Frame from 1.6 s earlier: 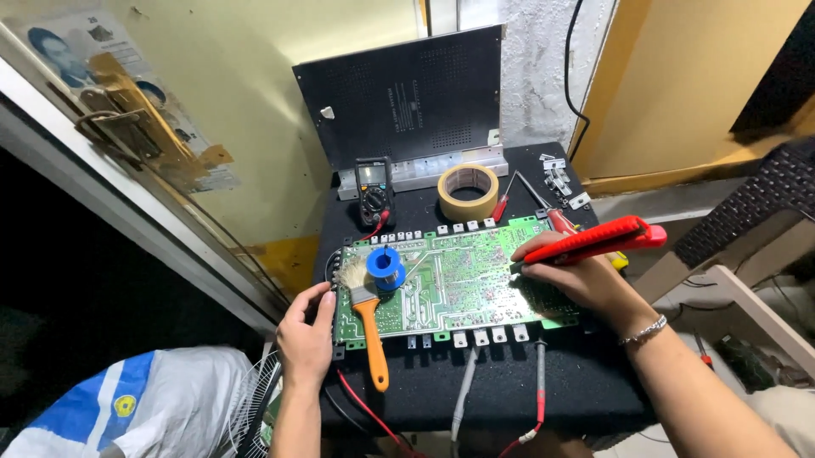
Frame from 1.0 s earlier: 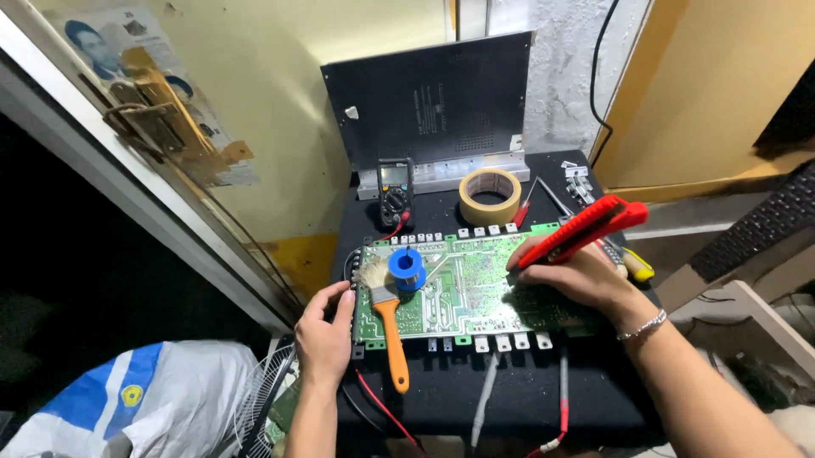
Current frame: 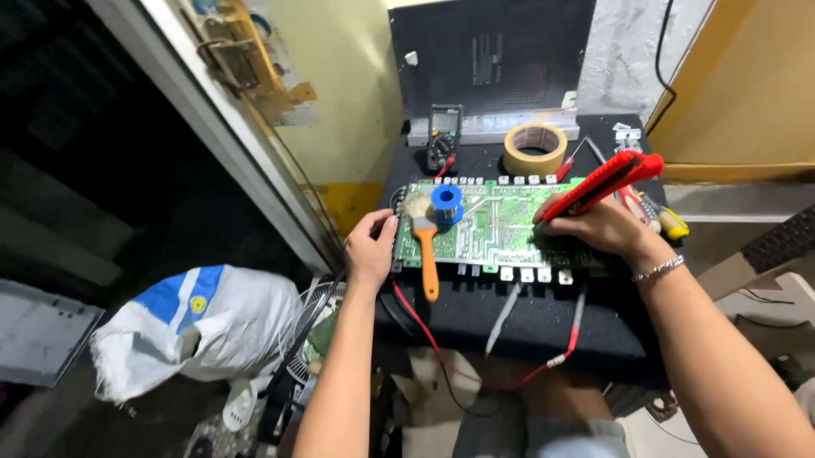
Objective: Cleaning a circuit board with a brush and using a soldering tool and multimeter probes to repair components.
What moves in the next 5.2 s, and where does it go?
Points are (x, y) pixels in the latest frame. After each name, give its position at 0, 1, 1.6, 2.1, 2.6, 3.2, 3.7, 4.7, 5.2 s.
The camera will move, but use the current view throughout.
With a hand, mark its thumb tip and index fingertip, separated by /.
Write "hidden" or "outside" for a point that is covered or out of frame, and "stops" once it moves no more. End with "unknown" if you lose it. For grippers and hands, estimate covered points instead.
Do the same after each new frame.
red utility knife: (599, 187) (601, 187) (624, 176) (619, 190) (633, 193) (666, 188) (634, 196) (634, 200) (628, 205)
left hand: (393, 218)/(391, 211) (362, 166)/(363, 168) (386, 178)/(379, 190) (396, 171)/(391, 185) (395, 171)/(390, 185) (396, 170)/(394, 189) stops
right hand: (541, 230)/(537, 222) (539, 228)/(536, 217) (552, 213)/(549, 205) (548, 225)/(543, 223) (557, 218)/(553, 215) (583, 206)/(581, 199) (560, 226)/(552, 228) (557, 223)/(552, 224) (551, 226)/(548, 231)

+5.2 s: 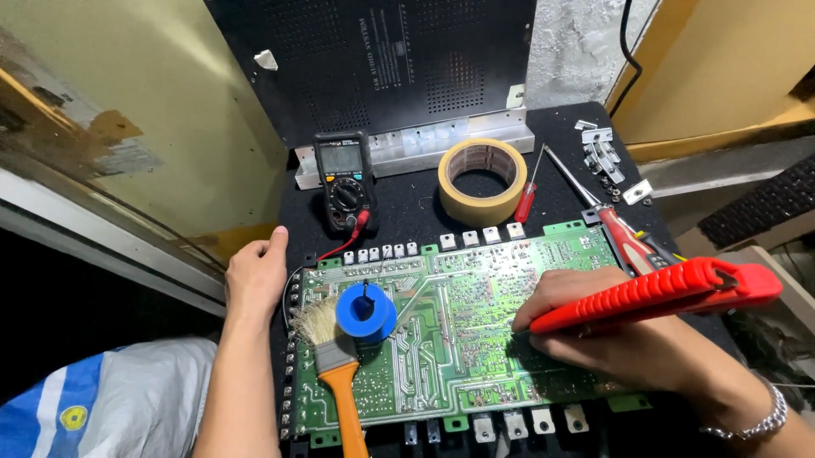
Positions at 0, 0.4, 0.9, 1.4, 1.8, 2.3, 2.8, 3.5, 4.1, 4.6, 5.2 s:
red utility knife: (652, 299) (676, 286) (672, 275) (676, 283) (680, 277) (664, 303) (659, 306) (663, 294) (662, 308) (661, 310) (656, 297)
right hand: (531, 340)/(525, 341) (551, 308)/(537, 296) (574, 280)/(566, 264) (562, 301)/(550, 293) (560, 302)/(549, 297) (535, 335)/(529, 337) (537, 342)/(525, 344) (539, 330)/(531, 330) (536, 339)/(527, 341) (538, 339)/(526, 343) (542, 332)/(529, 330)

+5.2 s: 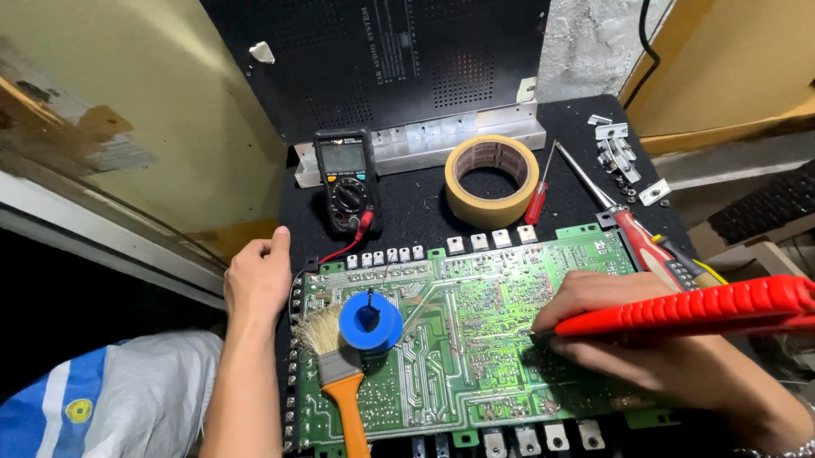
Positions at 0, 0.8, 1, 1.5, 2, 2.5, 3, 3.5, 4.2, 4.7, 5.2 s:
red utility knife: (681, 314) (657, 314) (657, 315) (657, 314) (650, 317) (649, 318) (654, 313) (686, 272) (585, 261) (581, 267) (598, 247)
right hand: (557, 348)/(542, 344) (556, 348)/(541, 339) (554, 348)/(541, 339) (555, 348)/(543, 338) (556, 349)/(544, 337) (555, 349)/(543, 337) (558, 348)/(543, 332) (546, 311)/(531, 297) (495, 322)/(482, 311) (488, 323)/(475, 314) (496, 302)/(484, 292)

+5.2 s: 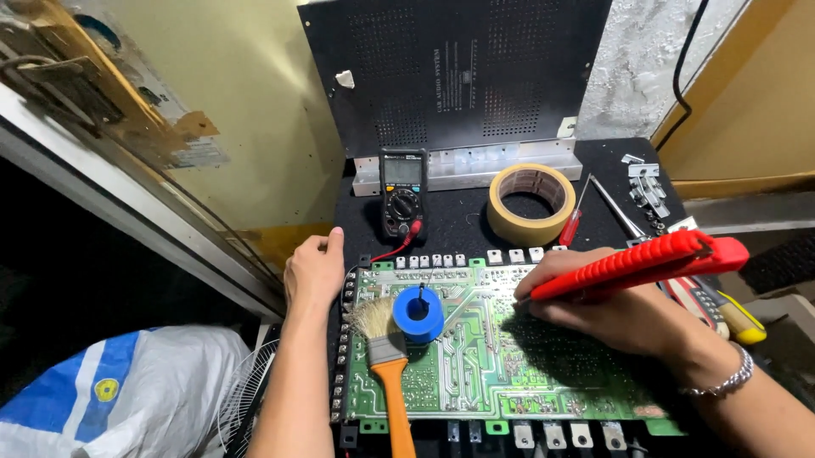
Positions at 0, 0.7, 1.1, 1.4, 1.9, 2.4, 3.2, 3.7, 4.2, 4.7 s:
red utility knife: (633, 268) (625, 268) (618, 275) (618, 270) (615, 273) (617, 267) (616, 253) (657, 239) (727, 222) (654, 237)
right hand: (535, 310)/(524, 301) (531, 306)/(520, 296) (528, 313)/(520, 306) (530, 311)/(519, 302) (528, 314)/(519, 307) (531, 303)/(520, 295) (537, 297)/(531, 293) (549, 261)/(541, 250) (583, 242)/(580, 221) (562, 277)/(553, 268)

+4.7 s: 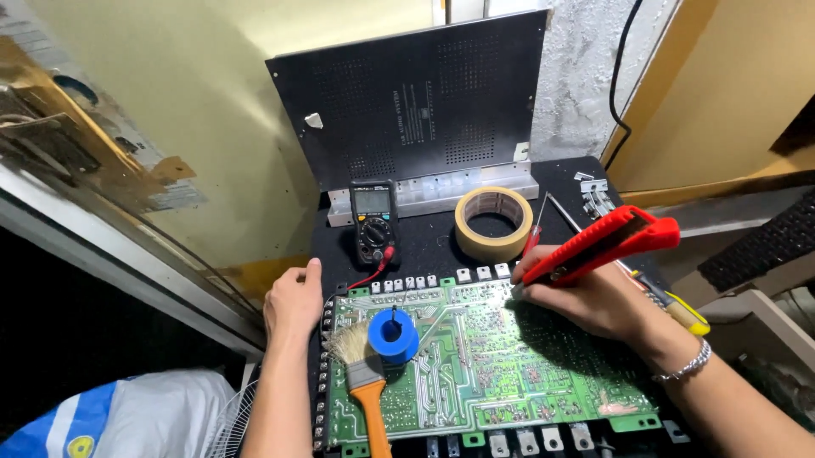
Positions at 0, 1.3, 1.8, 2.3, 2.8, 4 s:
red utility knife: (596, 248) (605, 237) (614, 221) (602, 224) stops
right hand: (521, 291)/(513, 283) (526, 268)/(520, 259) (545, 256)/(534, 245) (541, 267)/(527, 254) (540, 265)/(528, 250) (538, 263)/(531, 266)

